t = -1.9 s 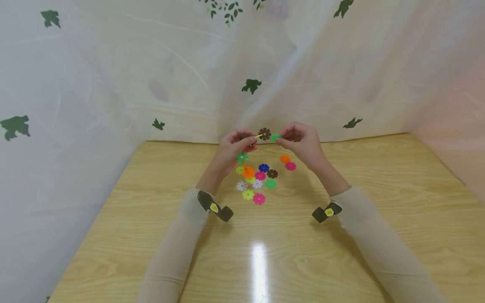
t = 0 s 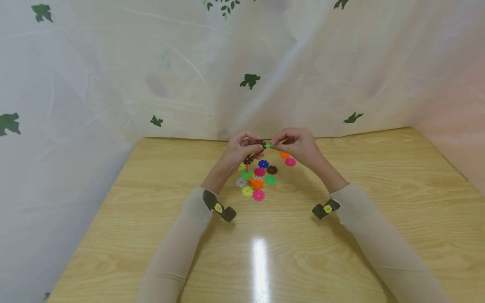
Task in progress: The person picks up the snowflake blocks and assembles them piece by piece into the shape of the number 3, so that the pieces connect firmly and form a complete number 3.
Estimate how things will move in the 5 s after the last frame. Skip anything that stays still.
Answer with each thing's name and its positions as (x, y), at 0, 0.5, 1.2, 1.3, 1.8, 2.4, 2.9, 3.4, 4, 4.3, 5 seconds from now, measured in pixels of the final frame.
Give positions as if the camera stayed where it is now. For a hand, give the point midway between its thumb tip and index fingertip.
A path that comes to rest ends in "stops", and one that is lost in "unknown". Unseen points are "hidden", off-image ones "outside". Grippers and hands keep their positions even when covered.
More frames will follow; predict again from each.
green snowflake block: (271, 180) (271, 180) (271, 180) (271, 180) (271, 180) (271, 180) (271, 180) (271, 179) (277, 173) (276, 157) (272, 143)
right hand: (273, 146) (272, 146) (273, 146) (272, 147) (268, 150) (275, 162) (271, 178) (271, 181) (278, 173) (275, 156) (274, 142)

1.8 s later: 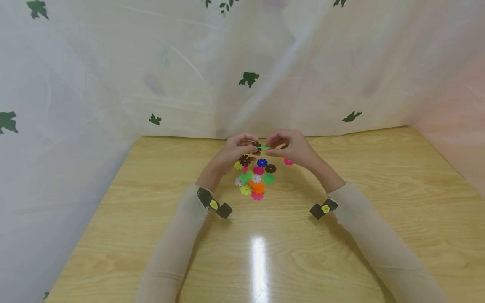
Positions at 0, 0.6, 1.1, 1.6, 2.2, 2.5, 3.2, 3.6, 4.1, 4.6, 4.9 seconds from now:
green snowflake block: (269, 179) (269, 179) (269, 179) (270, 178) (276, 172) (275, 155) (271, 141) stops
right hand: (267, 148) (274, 161) (270, 177) (270, 180) (277, 171) (274, 154) (273, 141) stops

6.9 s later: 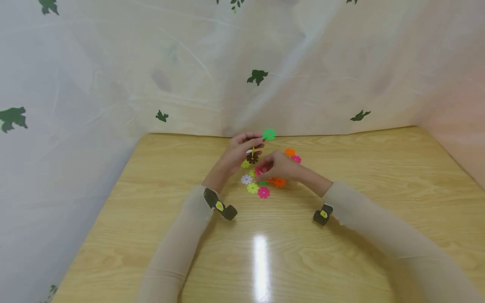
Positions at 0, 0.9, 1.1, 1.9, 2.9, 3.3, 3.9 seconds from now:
green snowflake block: (264, 139) (265, 137) (268, 139) (272, 144) (270, 143) (265, 143) hidden
green snowflake block: (270, 135) (271, 131) (274, 135) (278, 140) (275, 140) (271, 140) (269, 144)
right hand: (257, 176) (258, 168) (258, 168) (260, 168) (262, 170) (280, 159) (279, 167)

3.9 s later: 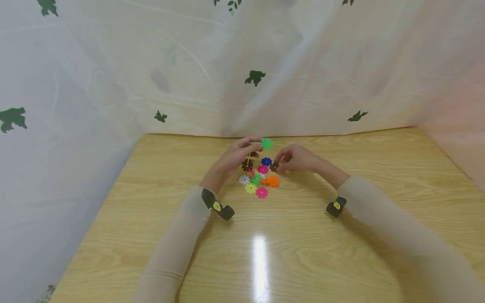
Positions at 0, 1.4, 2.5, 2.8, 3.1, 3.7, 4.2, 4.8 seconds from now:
multicolored snowflake block chain: (248, 165) (252, 171) (257, 175) stops
brown snowflake block: (275, 167) (273, 145) (272, 149) stops
right hand: (277, 167) (276, 145) (273, 149) (273, 149) (273, 150) (272, 150) (272, 151) (293, 159)

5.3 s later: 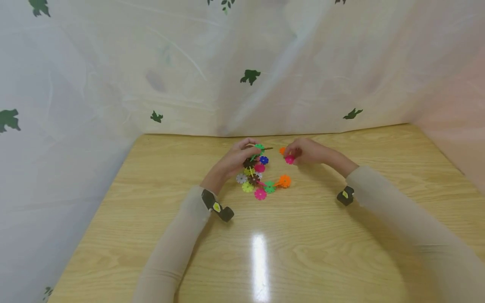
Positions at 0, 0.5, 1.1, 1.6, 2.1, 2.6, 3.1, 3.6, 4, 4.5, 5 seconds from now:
pink snowflake block: (289, 160) (290, 163) (284, 146) (279, 146) (277, 147) (276, 148) stops
right hand: (290, 161) (290, 164) (284, 144) (279, 145) (277, 145) (276, 146) (277, 147) (277, 147) (277, 147) (275, 147) (285, 142)

